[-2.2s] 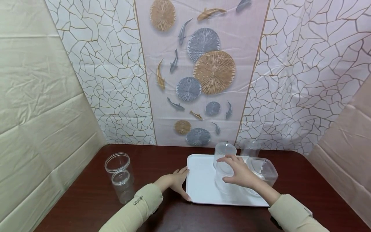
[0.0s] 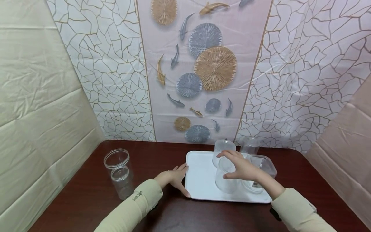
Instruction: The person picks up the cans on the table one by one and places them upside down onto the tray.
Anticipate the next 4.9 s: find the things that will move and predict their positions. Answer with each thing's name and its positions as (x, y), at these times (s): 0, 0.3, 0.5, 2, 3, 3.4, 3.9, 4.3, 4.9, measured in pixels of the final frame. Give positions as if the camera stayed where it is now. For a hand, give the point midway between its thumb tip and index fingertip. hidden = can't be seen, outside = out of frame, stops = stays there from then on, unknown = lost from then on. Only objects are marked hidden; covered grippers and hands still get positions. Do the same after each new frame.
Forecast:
wide clear plastic jar: (119, 166) (119, 166) (119, 166) (119, 166) (119, 166) (119, 166) (120, 166) (120, 165) (127, 157)
right hand: (224, 166) (222, 163) (222, 159) (218, 170) (212, 182) (213, 183) (214, 185) (213, 185) (213, 176)

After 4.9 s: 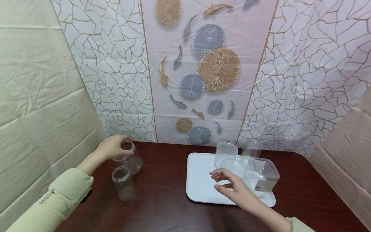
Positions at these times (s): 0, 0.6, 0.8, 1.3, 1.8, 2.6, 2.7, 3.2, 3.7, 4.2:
wide clear plastic jar: (129, 158) (151, 141) (159, 136) (178, 133) (192, 135) (201, 137) (201, 137) (207, 137) (211, 137) (214, 140)
left hand: (137, 146) (153, 129) (157, 126) (165, 123) (177, 124) (186, 127) (186, 127) (185, 131) (192, 161) (198, 175)
right hand: (215, 178) (218, 161) (219, 156) (225, 142) (227, 132) (220, 137) (220, 137) (226, 136) (229, 135) (230, 132)

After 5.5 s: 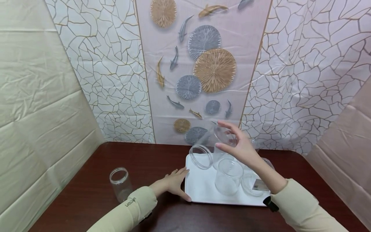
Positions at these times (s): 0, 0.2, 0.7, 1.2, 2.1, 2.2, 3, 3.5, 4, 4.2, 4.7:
wide clear plastic jar: (211, 146) (210, 146) (205, 146) (197, 142) (198, 141) (198, 141) (197, 147) (197, 150) stops
right hand: (220, 133) (217, 134) (207, 134) (197, 131) (195, 131) (194, 131) (194, 136) (193, 140) (194, 141) stops

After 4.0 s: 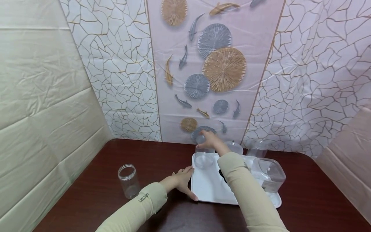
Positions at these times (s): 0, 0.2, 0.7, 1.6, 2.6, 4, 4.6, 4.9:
right hand: (201, 140) (201, 142) (201, 142) (202, 142) (204, 137) (217, 140) (220, 152) (220, 157)

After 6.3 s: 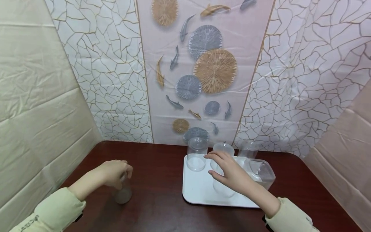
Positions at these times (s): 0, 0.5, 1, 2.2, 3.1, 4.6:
slim clear plastic jar: (121, 187) (132, 184) (143, 176) (177, 150) (188, 145) (197, 151)
left hand: (129, 182) (138, 178) (145, 170) (170, 148) (179, 144) (187, 148)
right hand: (210, 163) (211, 160) (215, 158) (220, 148) (214, 142) (216, 145)

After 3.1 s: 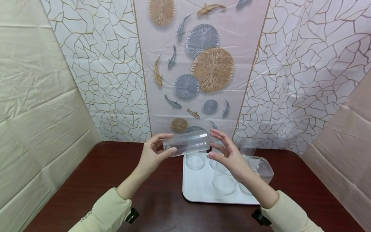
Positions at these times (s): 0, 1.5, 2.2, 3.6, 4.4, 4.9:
slim clear plastic jar: (186, 143) (196, 149) (204, 146) (208, 146) (206, 149) (207, 150)
left hand: (178, 143) (185, 147) (177, 155) (187, 182) (192, 181) (191, 181)
right hand: (212, 141) (215, 143) (223, 140) (221, 138) (216, 140) (214, 141)

